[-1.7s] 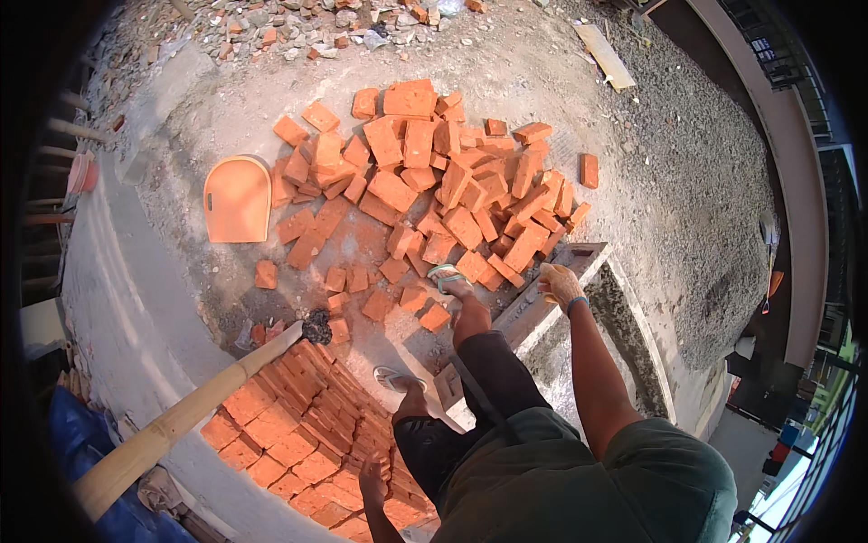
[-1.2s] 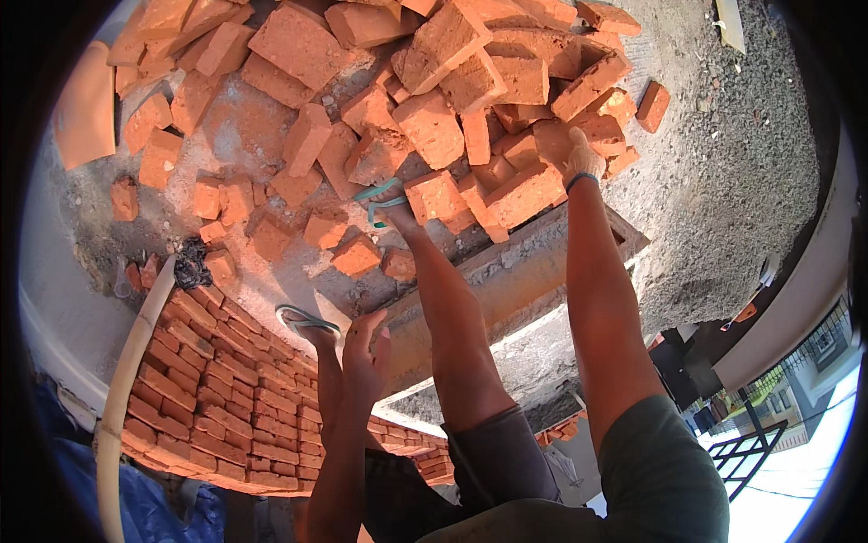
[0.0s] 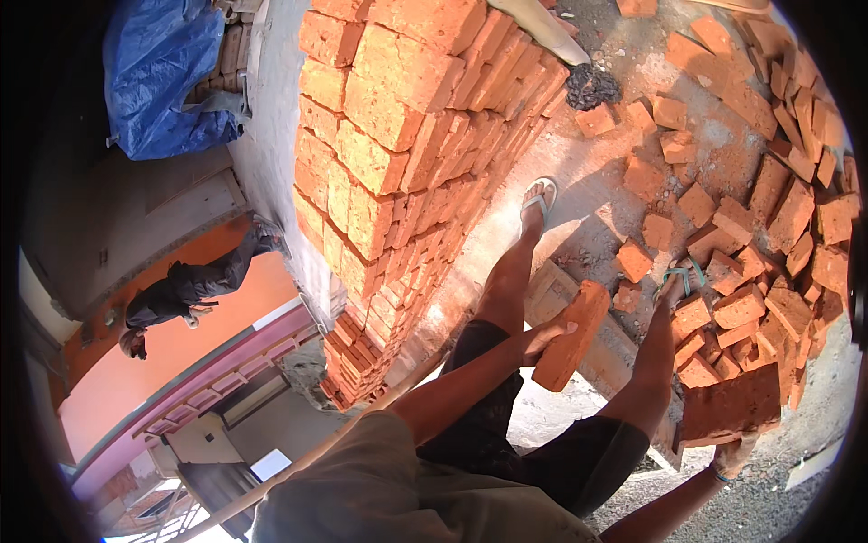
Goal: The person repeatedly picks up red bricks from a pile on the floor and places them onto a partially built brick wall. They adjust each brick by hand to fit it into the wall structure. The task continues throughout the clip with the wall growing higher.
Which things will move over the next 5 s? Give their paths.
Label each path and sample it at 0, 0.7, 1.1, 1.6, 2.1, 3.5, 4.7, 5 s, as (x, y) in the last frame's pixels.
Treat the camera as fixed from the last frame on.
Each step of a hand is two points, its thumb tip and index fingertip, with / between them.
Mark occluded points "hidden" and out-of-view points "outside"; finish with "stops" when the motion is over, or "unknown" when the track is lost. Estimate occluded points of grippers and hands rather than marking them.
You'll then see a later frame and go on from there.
red brick: (571, 335) (340, 343) (406, 398) (458, 412) (374, 365) (364, 253) stops
red brick: (730, 405) (345, 219) (313, 285) (351, 270) (358, 242) stops
left hand: (574, 325)/(584, 321) (380, 348)/(409, 323) (439, 407)/(456, 390) (493, 414)/(493, 411) (411, 374)/(398, 366) (392, 259)/(389, 261) (450, 364)/(455, 358) (445, 404)/(454, 400)
right hand: (751, 418)/(757, 400) (344, 207)/(350, 167) (320, 289)/(331, 271) (366, 275)/(348, 247) (371, 240)/(354, 228) (400, 230)/(414, 225) (366, 335)/(372, 325) (397, 250)/(409, 245)

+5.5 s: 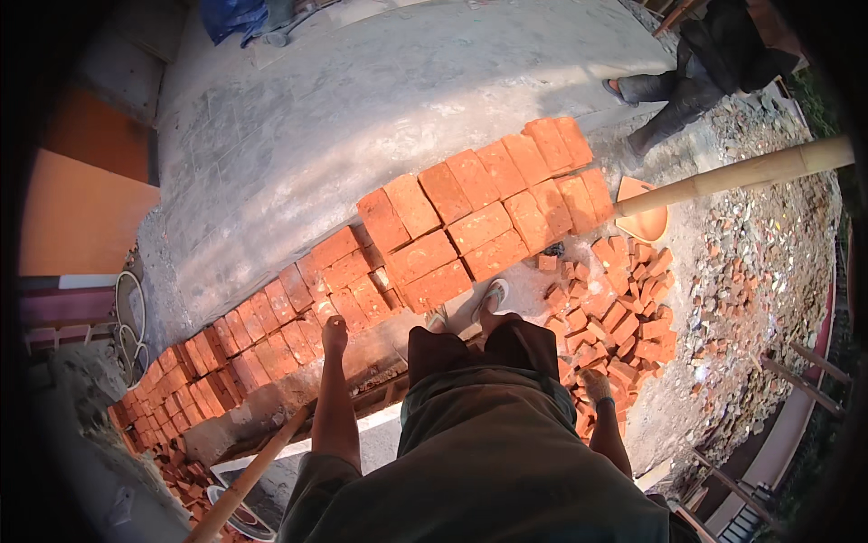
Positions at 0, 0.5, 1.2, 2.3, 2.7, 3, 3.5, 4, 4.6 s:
red brick: hidden hidden (679, 359) (664, 348) (660, 345) (662, 342) (598, 324) (607, 345) (439, 377)
red brick: hidden hidden hidden hidden hidden hidden (655, 328) (634, 347) (497, 335)
left hand: (344, 320)/(347, 318) (434, 297)/(430, 293) (549, 293)/(539, 287) (539, 352)/(529, 351) (579, 356)/(575, 356) (632, 334)/(622, 330) (578, 321)/(565, 321) (577, 355)/(575, 362) (434, 383)/(445, 370)
right hand: (582, 370)/(579, 373) (530, 418)/(530, 417) (585, 391)/(577, 391) (639, 348)/(634, 363) (643, 340)/(646, 366) (640, 347)/(636, 362) (644, 320)/(657, 338) (643, 351)/(638, 346) (511, 350)/(493, 313)

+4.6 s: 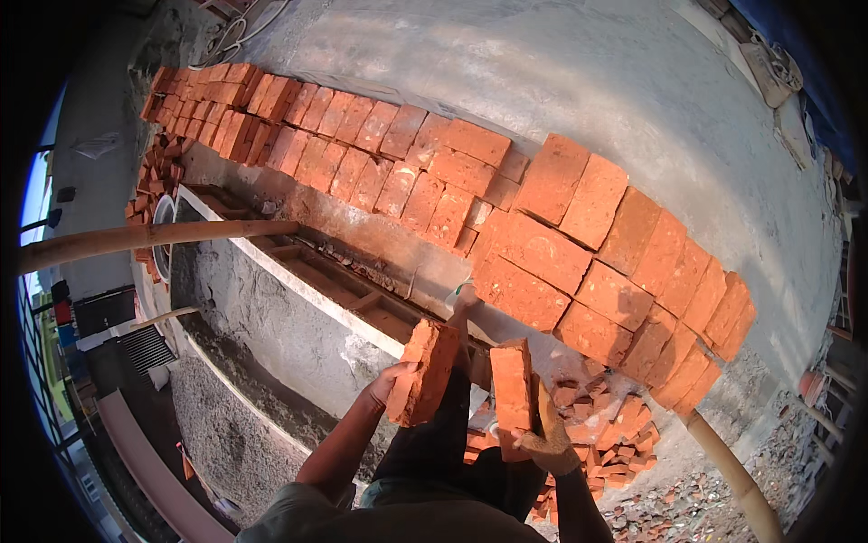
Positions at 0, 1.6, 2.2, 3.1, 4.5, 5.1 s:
red brick: (423, 372) (426, 227) stops
red brick: (513, 399) (440, 196) stops
red brick: hidden hidden hidden hidden (527, 437) (539, 403)
left hand: (412, 363)/(434, 360) (418, 232)/(404, 237) (405, 238)/(389, 246) (488, 382)/(487, 375) (522, 415)/(526, 403) (551, 405)/(538, 396)
right hand: (508, 434)/(535, 380) (445, 255)/(458, 264) (444, 263)/(461, 267) (545, 418)/(538, 415) (528, 439)/(513, 430) (512, 460)/(493, 473)

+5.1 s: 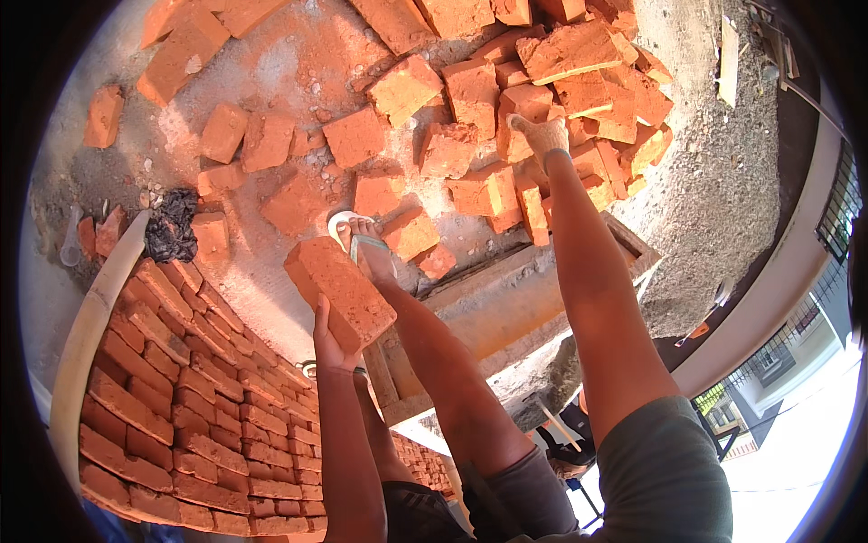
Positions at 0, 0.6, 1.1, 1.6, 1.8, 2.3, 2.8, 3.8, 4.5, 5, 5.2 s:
red brick: (340, 292) (367, 425) (412, 515) (412, 515) (421, 507) (425, 495) (361, 520) (290, 496) (287, 491) (291, 502) (290, 498)
red brick: (523, 119) (537, 231) outside (319, 537) (286, 509) (271, 480) stops
left hand: (318, 297)/(334, 280) (346, 420)/(363, 399) (412, 507)/(426, 486) (423, 506)/(415, 493) (431, 499)/(424, 485) (433, 492)/(430, 478) (363, 495)/(361, 483) (296, 480)/(291, 457) (276, 493)/(273, 472) (285, 489)/(283, 463) (283, 483)/(281, 458)
right hand: (506, 119)/(556, 119) (540, 243)/(617, 204) outside (329, 535)/outside (297, 505)/(276, 512) (272, 479)/(259, 487) (365, 524)/(344, 505) (299, 474)/(282, 469) (284, 447)/(282, 437) (317, 454)/(303, 443) (345, 450)/(333, 441)

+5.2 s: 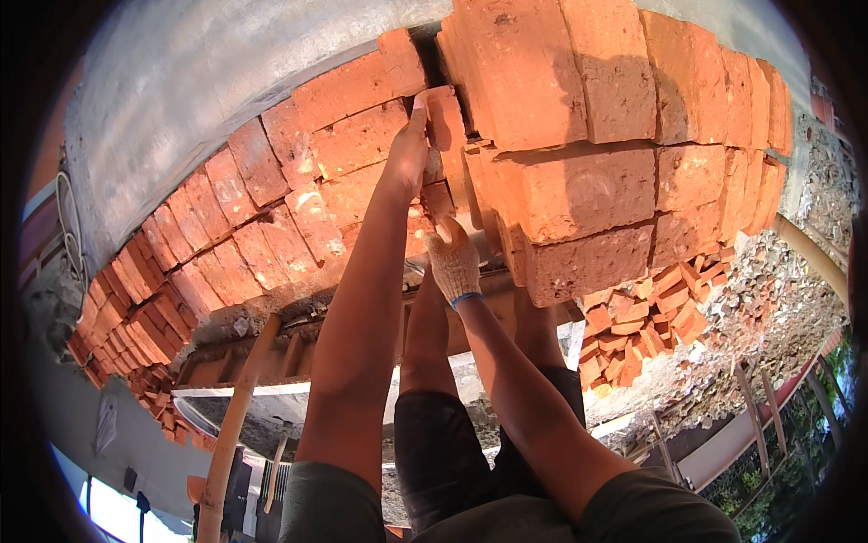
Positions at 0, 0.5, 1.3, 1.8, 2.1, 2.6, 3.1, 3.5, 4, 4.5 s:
red brick: hidden hidden (697, 220) (697, 220) (697, 222) (699, 228) (671, 298) (627, 368) (464, 384) (439, 270)
red brick: hidden hidden (672, 297) (672, 297) (674, 295) (675, 293) (670, 309) (644, 367) (497, 374) (472, 270)
left hand: (422, 101)/(432, 115) (381, 284)/(378, 277) (545, 320)/(522, 287) (642, 267)/(654, 253) (677, 218)/(700, 213) (686, 229)/(702, 211) (650, 312)/(667, 273) (587, 412)/(623, 369) (475, 419)/(474, 384) (443, 320)/(444, 260)
right hand: (430, 241)/(440, 221) (523, 343)/(527, 329) (580, 372)/(572, 372) (651, 300)/(653, 312) (661, 288)/(669, 307) (660, 287)/(672, 304) (673, 314)/(656, 309) (649, 354)/(616, 355) (517, 360)/(496, 359) (501, 270)/(477, 264)

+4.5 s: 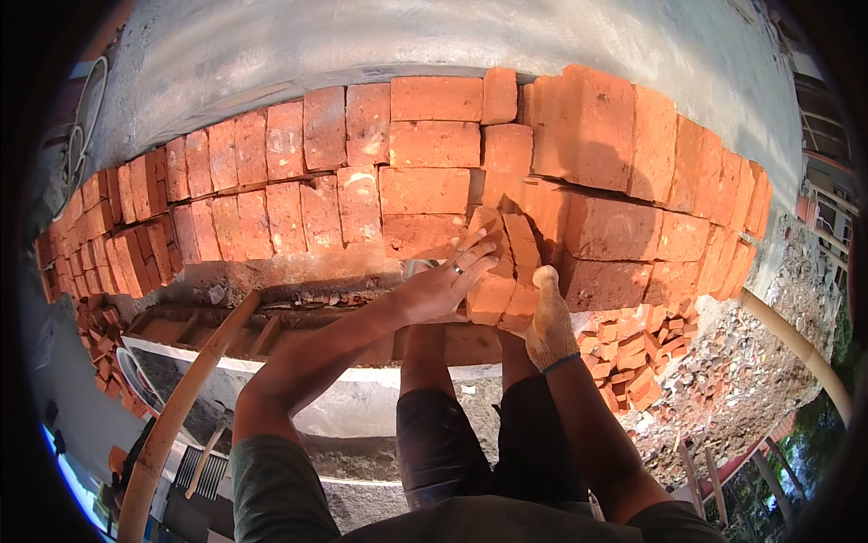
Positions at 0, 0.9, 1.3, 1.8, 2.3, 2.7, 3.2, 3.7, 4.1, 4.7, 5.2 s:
red brick: (488, 266) (480, 211) (478, 215) (479, 207) (491, 207) (495, 196) (488, 191) (454, 195) (497, 191) (469, 235) (403, 345)
red brick: (521, 269) (507, 216) (506, 219) (507, 215) (514, 195) (529, 216) (513, 204) (503, 199) (492, 199) (479, 200) (468, 200)
left hand: (467, 317)/(492, 259) (471, 261)/(478, 200) (461, 264)/(466, 201) (466, 253)/(472, 189) (486, 245)/(491, 181) (512, 215)/(477, 172) (505, 202)/(479, 178) (469, 203)/(454, 178) (509, 197)/(487, 171) (490, 274)/(465, 234) (412, 384)/(379, 355)
right hand: (543, 275)/(518, 270) (532, 200)/(508, 215) (521, 205)/(510, 220) (528, 194)/(513, 213) (493, 243)/(504, 223) (510, 233)/(478, 235) (476, 228)/(470, 229) (440, 228)/(445, 220) (487, 233)/(480, 223) (488, 300)/(487, 285) (440, 242)/(452, 233)

